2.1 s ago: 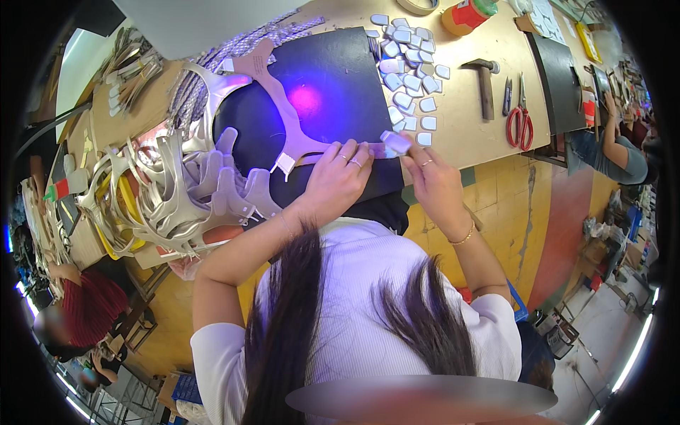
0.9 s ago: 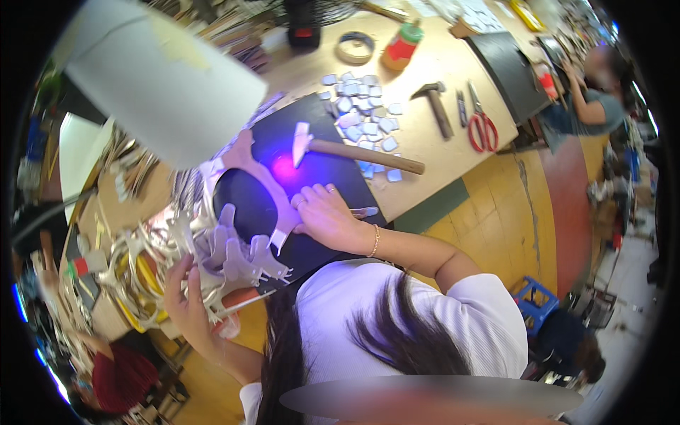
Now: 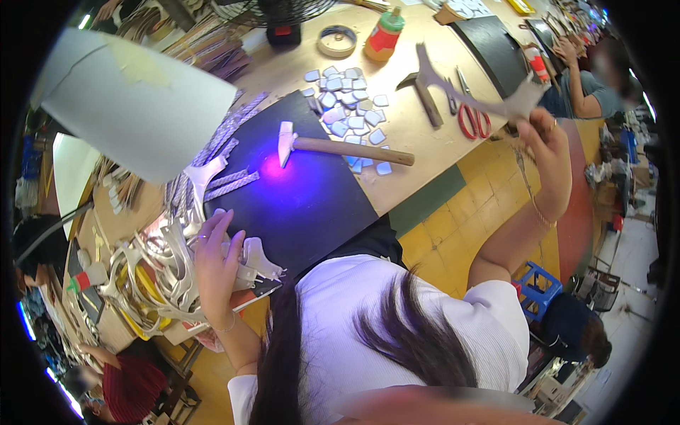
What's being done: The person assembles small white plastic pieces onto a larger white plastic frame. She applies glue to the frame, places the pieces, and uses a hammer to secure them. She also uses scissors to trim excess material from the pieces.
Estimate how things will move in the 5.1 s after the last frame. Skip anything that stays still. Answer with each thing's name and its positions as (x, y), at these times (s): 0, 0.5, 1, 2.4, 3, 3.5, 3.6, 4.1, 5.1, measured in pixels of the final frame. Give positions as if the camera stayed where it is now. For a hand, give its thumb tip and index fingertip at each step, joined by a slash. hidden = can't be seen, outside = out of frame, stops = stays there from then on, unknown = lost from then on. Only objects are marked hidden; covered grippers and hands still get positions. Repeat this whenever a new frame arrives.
hammer with pale head and wooden handle: (338, 148) (338, 148) (323, 146) (444, 155) (439, 156) (432, 158) stops
branched frame piece with tan underside: (480, 105) (448, 85) (415, 91) stops
silvery white branched frame piece: (198, 197) (198, 197) (198, 197) (119, 203) (254, 208) (268, 196) (269, 196) (195, 269) (254, 200)
left hand: (240, 234)/(229, 212) (247, 235)/(235, 212) (253, 230)/(239, 210) (129, 226)/(127, 205) (270, 219)/(286, 208) (319, 217)/(320, 189) (314, 212)/(320, 186) (258, 263)/(254, 234) (298, 206)/(300, 184)
right hand: (516, 126)/(512, 114) (462, 109)/(462, 100) (339, 151)/(335, 137) (441, 150)/(447, 137) (431, 147)/(436, 133) (339, 131)/(339, 121) (291, 142)/(289, 133) (261, 117)/(256, 105) (359, 76)/(358, 72)

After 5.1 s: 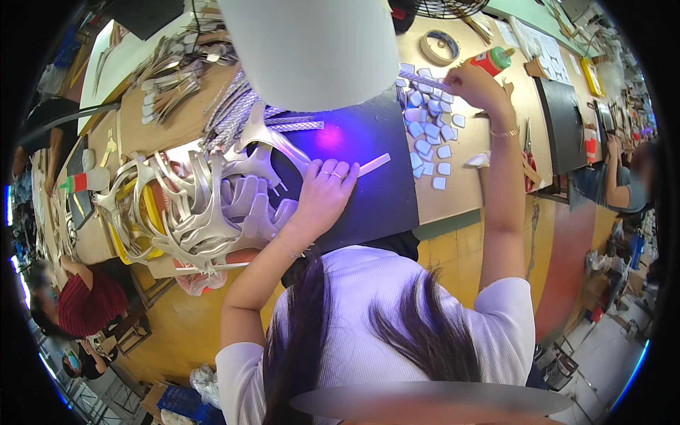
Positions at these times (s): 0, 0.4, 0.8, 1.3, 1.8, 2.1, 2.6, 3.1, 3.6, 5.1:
silvery white branched frame piece: (304, 163) (306, 174) (311, 164) (312, 159) (303, 174) (307, 198) (303, 196) (313, 194) (316, 196) (323, 200)
braided silver strap: (427, 81) (374, 125) (389, 119) (446, 149) (460, 178) (396, 177) (376, 179) (372, 180) (372, 179) (364, 179)
left hand: (346, 185)/(357, 165) (343, 199)/(361, 180) (349, 183)/(359, 164) (357, 172)/(360, 157) (364, 178)/(354, 168) (355, 183)/(343, 170) (340, 182)/(351, 161) (344, 175)/(353, 162) (345, 174)/(356, 151) (346, 173)/(357, 151)
right hand: (446, 88)/(446, 84) (402, 152)/(399, 143) (398, 149)/(399, 146) (418, 158)/(424, 148) (424, 162)/(432, 155) (400, 171)/(400, 153) (377, 170)/(381, 150) (374, 168)/(376, 151) (378, 173)/(379, 150) (366, 177)/(369, 150)

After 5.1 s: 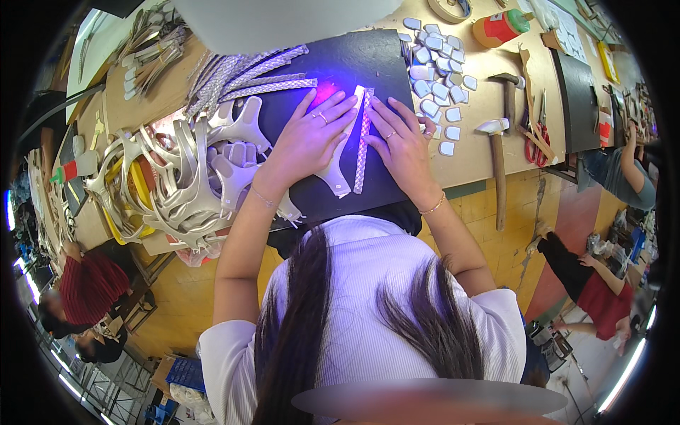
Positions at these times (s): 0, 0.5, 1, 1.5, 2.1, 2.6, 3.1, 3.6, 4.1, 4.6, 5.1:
silvery white branched frame piece: (319, 165) (319, 164) (311, 165) (294, 169) (298, 176) (266, 143) (269, 141) (270, 138) (267, 141) (265, 132) (268, 138)
braided silver strap: (363, 141) (361, 142) (364, 130) (347, 162) (336, 172) (323, 169) (340, 163) (351, 162) (316, 157) (309, 145) (307, 153)
left hand: (344, 134)/(356, 110) (344, 135)/(355, 111) (366, 140)/(357, 113) (346, 169)/(349, 142) (274, 173)/(255, 150) (248, 116)/(244, 89) (258, 155)/(248, 145) (357, 170)/(351, 149) (329, 169)/(330, 155) (334, 152)/(340, 137) (338, 154)/(341, 141)
right hand: (366, 139)/(369, 110) (366, 138)/(369, 110) (377, 133)/(368, 109) (373, 156)/(362, 139) (371, 154)/(360, 140) (348, 167)/(343, 152) (366, 159)/(366, 147) (391, 145)/(397, 130) (397, 140)/(402, 127) (386, 146)/(392, 137) (366, 145)/(368, 133)

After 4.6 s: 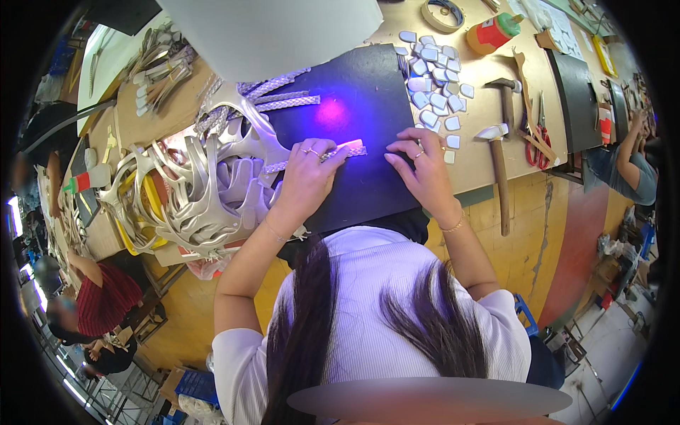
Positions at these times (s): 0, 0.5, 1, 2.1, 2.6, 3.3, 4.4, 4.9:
right hand: (388, 158)/(393, 149) (369, 158)/(370, 146) (367, 157)/(367, 148) (371, 158)/(366, 146) (369, 157)/(366, 149) (369, 156)/(367, 146) (438, 117)/(429, 99) (389, 138)/(390, 135)

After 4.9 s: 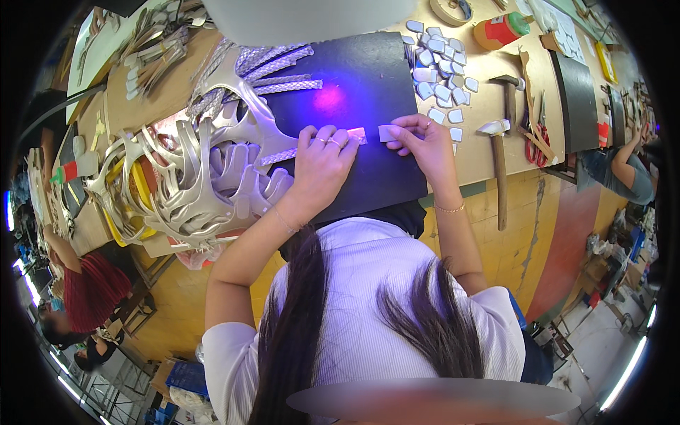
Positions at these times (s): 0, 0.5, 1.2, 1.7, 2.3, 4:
small white tab: (389, 133) (369, 136) (367, 136) (367, 136) (369, 137) (375, 139)
left hand: (351, 152)/(354, 141) (351, 152)/(355, 140) (352, 159)/(355, 139) (351, 166)/(358, 139) (353, 168)/(363, 143) (360, 177)/(364, 147)
right hand: (390, 127)/(391, 124) (373, 130)/(376, 128) (371, 133)/(375, 131) (370, 133)/(376, 131) (372, 134)/(377, 124) (373, 136)/(377, 131)

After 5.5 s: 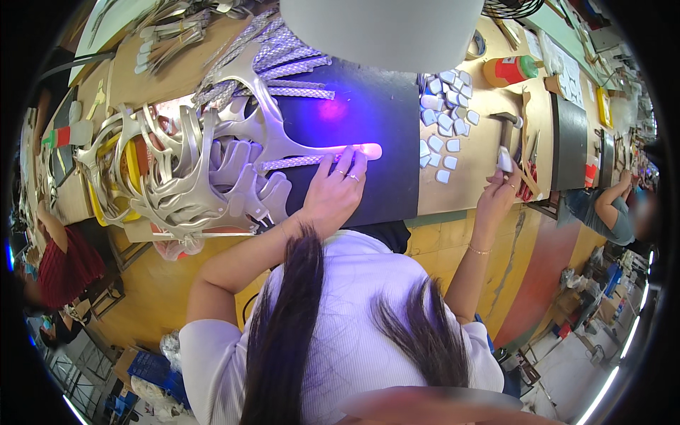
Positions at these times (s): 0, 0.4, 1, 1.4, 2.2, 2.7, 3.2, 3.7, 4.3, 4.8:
hammer with pale head and wooden handle: (495, 193) (419, 182) (406, 182) (409, 188) (421, 191) (407, 195) (411, 201) (414, 197) (409, 178) (415, 180)
left hand: (354, 185)/(357, 162) (352, 182)/(358, 156) (351, 183)/(358, 158) (352, 182)/(355, 161) (350, 185)/(355, 159) (349, 167)/(352, 155) (350, 166)/(353, 155) (349, 168)/(352, 155) (349, 169)/(351, 158) (246, 129)/(240, 112)
right hand: (492, 168)/(499, 160) (392, 157)/(390, 133) (379, 155)/(378, 133) (382, 159)/(384, 134) (386, 167)/(389, 141) (381, 170)/(383, 143) (389, 173)/(392, 144) (386, 177)/(385, 147) (383, 155)/(380, 128) (404, 160)/(398, 143)

